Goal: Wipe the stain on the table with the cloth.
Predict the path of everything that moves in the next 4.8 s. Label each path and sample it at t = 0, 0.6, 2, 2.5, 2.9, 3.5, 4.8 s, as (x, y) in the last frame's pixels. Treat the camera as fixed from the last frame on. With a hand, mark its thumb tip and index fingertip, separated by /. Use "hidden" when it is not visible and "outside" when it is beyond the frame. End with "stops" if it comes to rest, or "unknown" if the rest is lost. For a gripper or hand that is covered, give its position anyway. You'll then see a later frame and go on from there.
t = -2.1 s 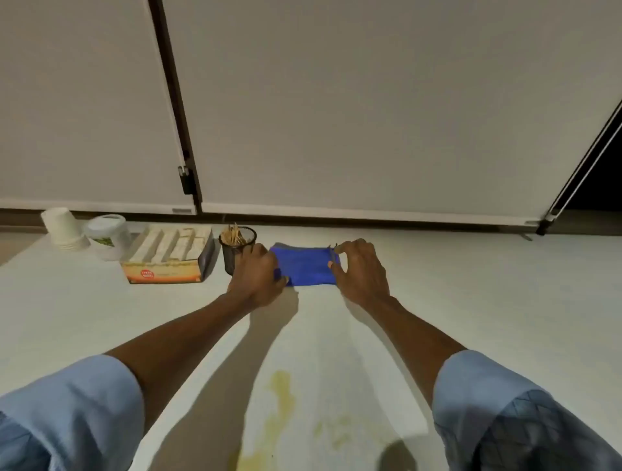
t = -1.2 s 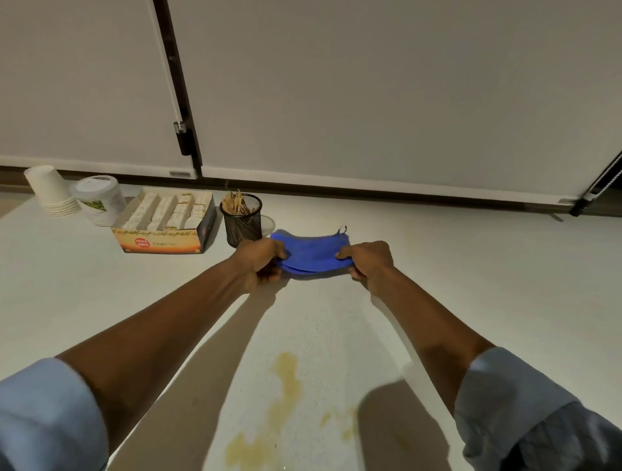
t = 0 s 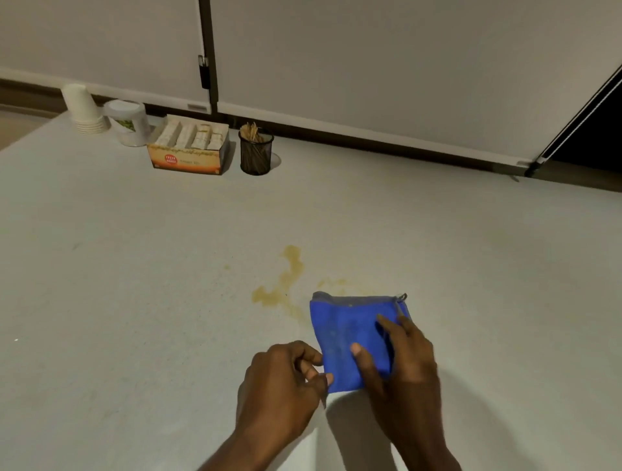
blue cloth with gray trim: (358, 340) (357, 340) (296, 346) (279, 331) (250, 309) (235, 288) (359, 289)
left hand: (332, 368)/(322, 361) (275, 382)/(221, 341) (242, 390)/(193, 335) (220, 382)/(179, 317) (205, 374)/(164, 303) (200, 372)/(157, 299) (262, 380)/(213, 299)
right hand: (359, 349)/(382, 324) (321, 360)/(334, 316) (256, 369)/(272, 326) (238, 352)/(257, 312) (211, 326)/(233, 288) (201, 304)/(217, 268) (325, 295)/(343, 267)

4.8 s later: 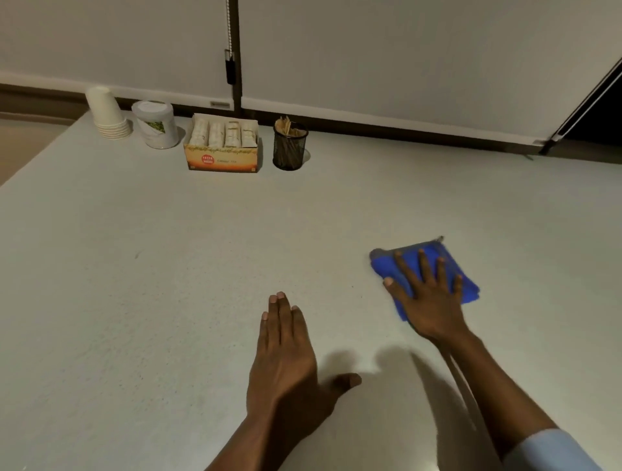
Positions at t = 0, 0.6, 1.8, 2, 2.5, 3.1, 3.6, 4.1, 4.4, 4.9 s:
blue cloth with gray trim: (423, 276) (469, 296) (453, 248) (411, 244) (428, 237) (403, 256) (307, 290) (280, 243) (325, 256) (300, 292)
left hand: (361, 370)/(290, 297) (376, 373)/(310, 297) (400, 359)/(333, 307) (399, 359)/(334, 306) (396, 366)/(320, 307) (349, 357)/(269, 301) (299, 348)/(227, 299) (289, 347)/(214, 295) (287, 343)/(212, 294) (311, 353)/(236, 291)
right hand: (390, 284)/(401, 256) (432, 300)/(447, 271) (422, 257)/(429, 232) (380, 261)/(387, 231) (399, 249)/(405, 222) (378, 271)/(379, 242) (286, 323)/(279, 282) (253, 268)/(255, 234) (303, 278)/(303, 244) (276, 328)/(273, 284)

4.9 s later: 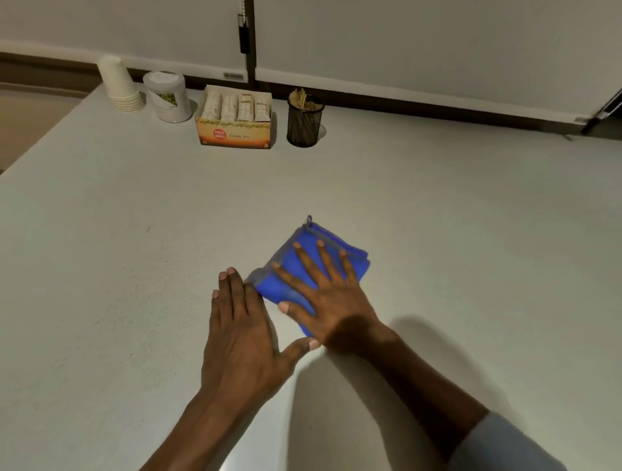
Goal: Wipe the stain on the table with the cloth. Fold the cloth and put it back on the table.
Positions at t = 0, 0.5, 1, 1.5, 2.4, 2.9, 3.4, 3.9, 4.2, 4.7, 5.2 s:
blue cloth with gray trim: (310, 273) (372, 269) (413, 244) (493, 254) (416, 302) (356, 284) (360, 231) (392, 281) (406, 303) (397, 328) (358, 295)
left hand: (319, 335)/(245, 269) (346, 343)/(271, 275) (386, 348)/(311, 279) (412, 351)/(337, 288) (401, 354)/(317, 286) (357, 337)/(272, 282) (339, 333)/(260, 276) (341, 332)/(265, 276) (359, 313)/(319, 296) (365, 294)/(367, 280) (357, 261)/(360, 244)
right hand: (284, 308)/(282, 264) (345, 291)/(345, 253) (381, 259)/(388, 228) (455, 257)/(466, 233) (390, 332)/(387, 291) (329, 316)/(328, 272) (328, 251)/(334, 217) (369, 304)/(364, 264) (378, 321)/(381, 272) (410, 310)/(412, 286) (400, 285)/(402, 273)

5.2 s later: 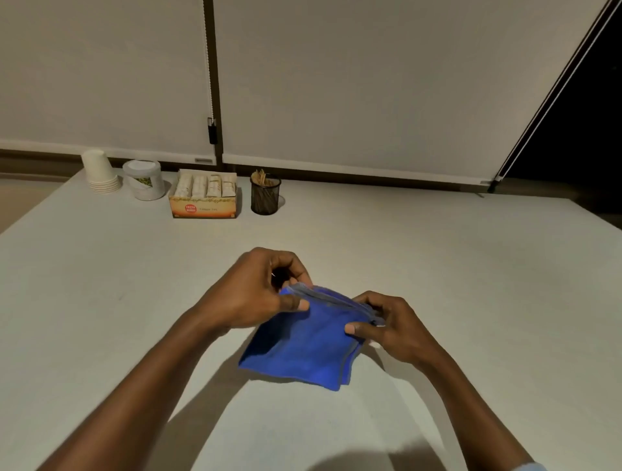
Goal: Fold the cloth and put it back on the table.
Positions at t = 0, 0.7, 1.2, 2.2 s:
blue cloth with gray trim: (311, 336) (327, 263) (329, 202) (315, 206)
left hand: (305, 305)/(306, 290) (295, 239)/(293, 230) (305, 185)/(295, 181) (300, 218)/(296, 205)
right hand: (348, 324)/(349, 314) (363, 246)/(363, 241) (354, 187)/(357, 183) (333, 216)/(328, 209)

